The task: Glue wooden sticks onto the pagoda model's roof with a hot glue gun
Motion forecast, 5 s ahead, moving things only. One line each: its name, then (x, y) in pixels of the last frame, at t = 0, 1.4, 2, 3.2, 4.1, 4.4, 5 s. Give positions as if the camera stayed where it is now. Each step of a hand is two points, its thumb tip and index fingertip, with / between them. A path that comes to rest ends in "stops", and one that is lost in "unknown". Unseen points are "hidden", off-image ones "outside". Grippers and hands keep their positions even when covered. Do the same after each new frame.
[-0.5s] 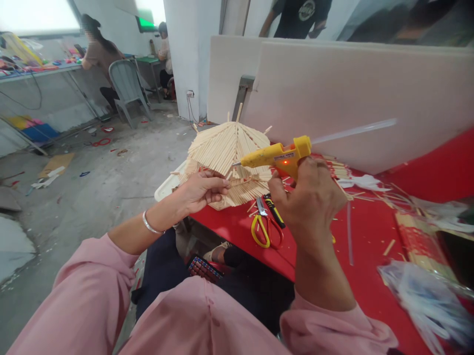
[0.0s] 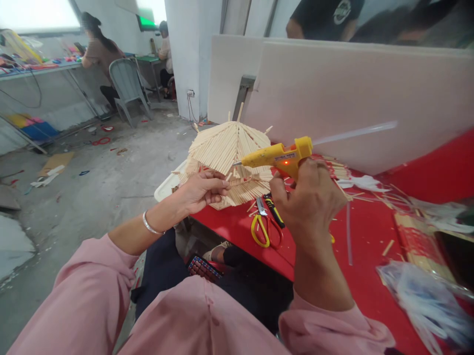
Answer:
yellow hot glue gun: (285, 158) (278, 166) (286, 161) (288, 162) (286, 168) stops
right hand: (278, 173)/(293, 159) (276, 181)/(284, 168) (285, 178)/(290, 163) (284, 177)/(293, 166) (284, 184)/(290, 174) (283, 182)/(290, 174) (280, 181)/(289, 173)

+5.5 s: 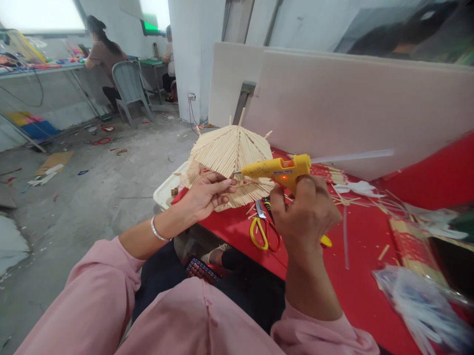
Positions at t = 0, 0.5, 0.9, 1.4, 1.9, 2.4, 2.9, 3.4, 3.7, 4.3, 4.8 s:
yellow hot glue gun: (284, 171) (283, 170) (285, 171) (282, 172) (283, 172) (288, 172) (306, 176) (344, 262) (341, 268) (345, 269) (345, 269)
scissors with yellow and red handles: (262, 227) (262, 227) (262, 227) (262, 227) (262, 227) (262, 227) (262, 227) (262, 227) (262, 227) (265, 221) (276, 216)
short wooden stick: (232, 177) (231, 178) (231, 178) (231, 178) (231, 178) (232, 178) (230, 180) (234, 181) (233, 180) (221, 205) (253, 220)
left hand: (232, 183)/(225, 182) (233, 188)/(226, 179) (233, 188)/(225, 179) (233, 188)/(228, 179) (232, 188)/(228, 179) (233, 188)/(227, 179) (232, 187)/(225, 179) (232, 187)/(226, 178) (234, 186)/(225, 179) (215, 210)/(216, 201) (254, 222)/(253, 229)
right hand: (280, 186)/(289, 174) (281, 185)/(290, 175) (281, 185)/(288, 176) (279, 186)/(288, 176) (279, 185)/(287, 177) (278, 185)/(290, 179) (278, 190)/(301, 185) (333, 266)/(339, 272) (334, 261)/(346, 264) (265, 237)/(270, 225) (279, 225)/(280, 219)

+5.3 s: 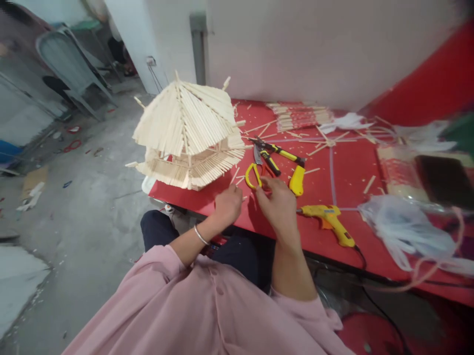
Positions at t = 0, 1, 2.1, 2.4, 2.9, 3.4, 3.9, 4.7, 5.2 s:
black and yellow cutting pliers: (268, 153) (268, 153) (268, 153) (268, 153) (268, 149) (292, 137) (278, 214) (255, 175) (255, 175)
short wooden stick: hidden hidden (241, 208) (239, 196) (244, 185) (250, 177) (256, 182) (204, 176) (184, 169)
left hand: (243, 198)/(239, 198) (238, 240)/(242, 247) (245, 212)/(239, 210) (244, 199)/(237, 196) (249, 188)/(242, 187) (256, 179)/(249, 180) (259, 181)/(254, 180) (202, 182)/(199, 178) (182, 171)/(183, 173)

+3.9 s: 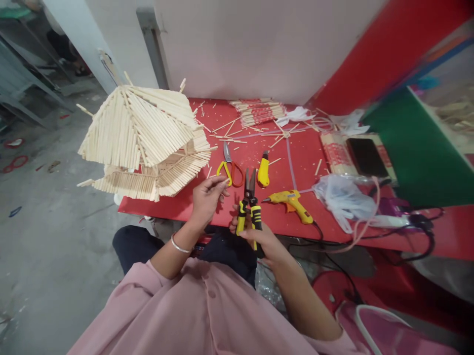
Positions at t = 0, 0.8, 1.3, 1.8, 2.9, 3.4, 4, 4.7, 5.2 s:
yellow hot glue gun: (291, 201) (291, 201) (291, 201) (291, 201) (291, 201) (291, 201) (291, 201) (308, 199) (221, 169)
black and yellow cutting pliers: (250, 209) (225, 177) stops
short wooden stick: (227, 181) (167, 188) (144, 183) (141, 176) (222, 200) (219, 210) (214, 228) (142, 184) (143, 178)
left hand: (229, 181)/(225, 180) (165, 196)/(163, 191) (141, 187)/(147, 187) (140, 176)/(142, 189) (222, 204)/(222, 209) (209, 200)/(208, 205) (220, 232)/(213, 230) (148, 194)/(142, 195) (149, 183)/(144, 189)
right hand: (239, 230)/(233, 212) (206, 165)/(205, 159) (153, 181)/(142, 177) (148, 185)/(133, 168) (240, 148)/(239, 148) (232, 142)/(234, 145) (217, 225)/(217, 223) (296, 206)/(309, 209) (227, 188)/(236, 185)

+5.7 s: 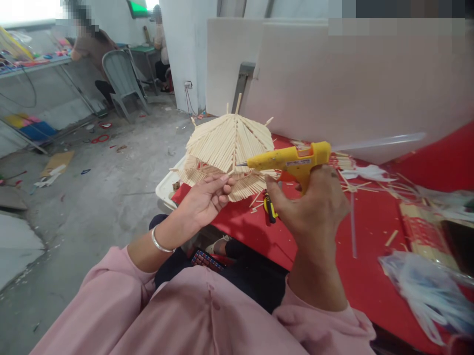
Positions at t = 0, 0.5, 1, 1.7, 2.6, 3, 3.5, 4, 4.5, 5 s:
yellow hot glue gun: (296, 161) (291, 166) (288, 166) (290, 165) (287, 165) (284, 167) (288, 164) stops
right hand: (267, 179)/(296, 170) (268, 179)/(290, 176) (268, 180)/(289, 176) (275, 179)/(292, 170) (276, 180)/(288, 173) (277, 182)/(285, 178) (281, 180)/(288, 174) (280, 183)/(289, 182) stops

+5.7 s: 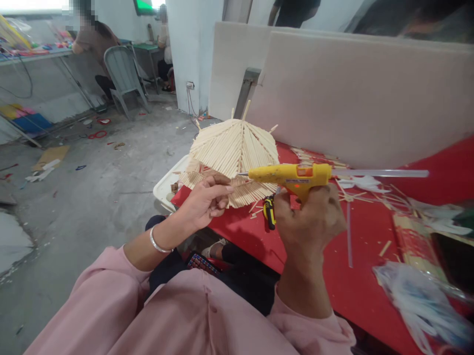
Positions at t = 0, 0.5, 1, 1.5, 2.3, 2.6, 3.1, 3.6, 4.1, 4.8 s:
yellow hot glue gun: (298, 177) (295, 178) (296, 178) (294, 177) (306, 181) (295, 177) (290, 176) (290, 177) (311, 181) (324, 261)
short wooden stick: (231, 183) (234, 179) (235, 179) (234, 179) (228, 185) (235, 181) (236, 180) (236, 180) (228, 186) (277, 249)
left hand: (239, 184)/(225, 185) (242, 178)/(222, 177) (237, 182)/(225, 172) (238, 182)/(224, 171) (229, 193)/(221, 181) (233, 188)/(228, 186) (238, 187)/(229, 187) (238, 187)/(225, 185) (229, 191)/(222, 187) (283, 250)/(275, 254)
right hand: (287, 191)/(295, 191) (285, 190)/(292, 191) (285, 190)/(292, 189) (285, 190)/(290, 189) (286, 192)/(298, 194) (282, 189)/(291, 184) (282, 190)/(289, 187) (282, 190)/(289, 185) (287, 191)/(303, 192) (318, 271)/(324, 268)

